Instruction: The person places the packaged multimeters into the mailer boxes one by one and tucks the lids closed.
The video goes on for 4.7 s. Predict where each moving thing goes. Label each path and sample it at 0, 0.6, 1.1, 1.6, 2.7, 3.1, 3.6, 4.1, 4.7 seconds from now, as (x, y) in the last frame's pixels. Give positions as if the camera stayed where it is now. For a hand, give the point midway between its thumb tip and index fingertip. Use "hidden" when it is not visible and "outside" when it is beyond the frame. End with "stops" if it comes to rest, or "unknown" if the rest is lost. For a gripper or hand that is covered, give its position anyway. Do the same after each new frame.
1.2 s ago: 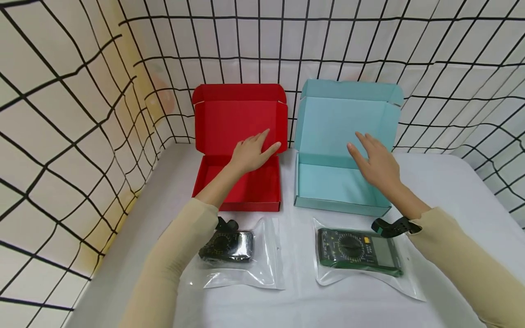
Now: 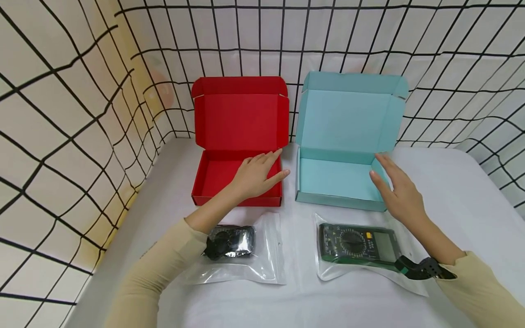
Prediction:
left hand: (288, 163) (301, 169) (313, 184) (327, 207) (350, 248) (349, 249) stops
right hand: (378, 166) (393, 169) (392, 171) (389, 175) (386, 179) stops

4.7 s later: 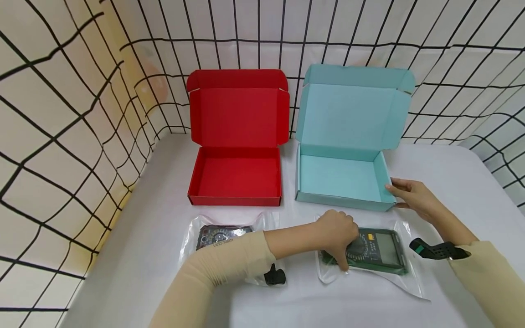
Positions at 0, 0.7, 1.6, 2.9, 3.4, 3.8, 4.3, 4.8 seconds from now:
green multimeter in plastic bag: (363, 249) (353, 236) (346, 203) (342, 168) (339, 171) stops
left hand: (350, 254) (341, 236) (334, 202) (331, 172) (332, 172) (329, 176) (331, 172) (331, 144)

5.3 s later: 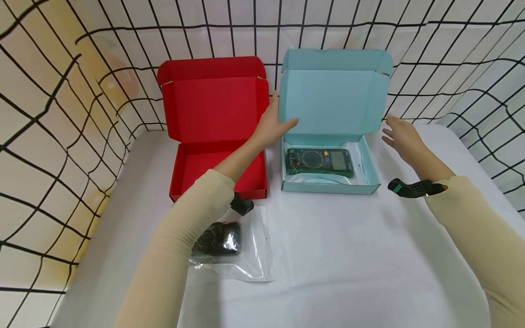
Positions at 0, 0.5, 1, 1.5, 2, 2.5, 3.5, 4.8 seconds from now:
light blue mailer box: (331, 133) (333, 134) (333, 135) (337, 141) (336, 146) (335, 149) (332, 163) (329, 169)
left hand: (291, 105) (294, 106) (287, 105) (291, 118) (286, 121) (286, 117) (298, 161) (294, 192)
right hand: (390, 116) (385, 115) (386, 118) (388, 130) (391, 134) (397, 131) (387, 163) (383, 187)

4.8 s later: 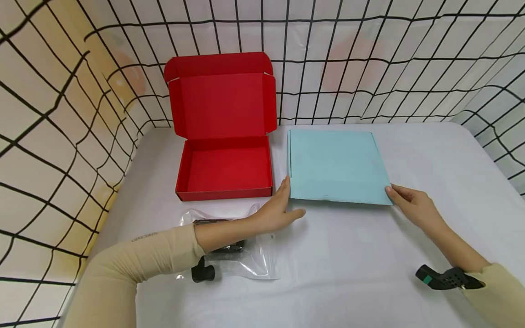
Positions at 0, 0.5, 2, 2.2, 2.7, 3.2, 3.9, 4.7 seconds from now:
left hand: (300, 191) (305, 187) (298, 191) (298, 189) (298, 187) (305, 167) (296, 163) (296, 164)
right hand: (392, 187) (393, 192) (389, 194) (390, 191) (389, 193) (388, 177) (377, 181) (380, 183)

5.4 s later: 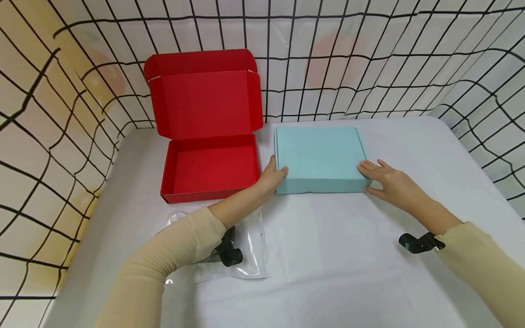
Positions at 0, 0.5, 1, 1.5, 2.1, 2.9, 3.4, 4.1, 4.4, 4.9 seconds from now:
left hand: (284, 161) (284, 161) (284, 162) (283, 161) (293, 161) (287, 173) stops
right hand: (365, 179) (365, 181) (364, 179) (366, 152) stops

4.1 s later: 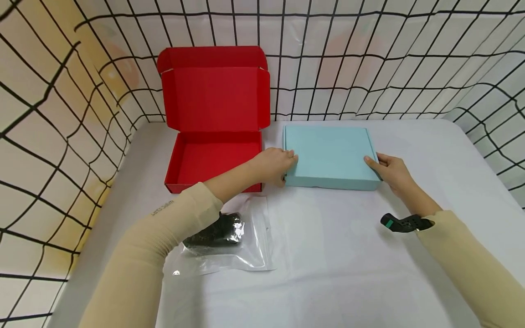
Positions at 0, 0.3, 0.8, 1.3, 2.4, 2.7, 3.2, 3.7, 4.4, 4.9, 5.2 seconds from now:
small black multimeter in plastic bag: (216, 231) (216, 231) (216, 231) (216, 231) (216, 231) (216, 231) (216, 231) (212, 232) (212, 233) (203, 208) (203, 177)
left hand: (293, 171) (292, 174) (294, 174) (285, 146) (214, 151) (205, 157) (217, 191) (227, 231) (225, 233) (214, 208) (213, 178)

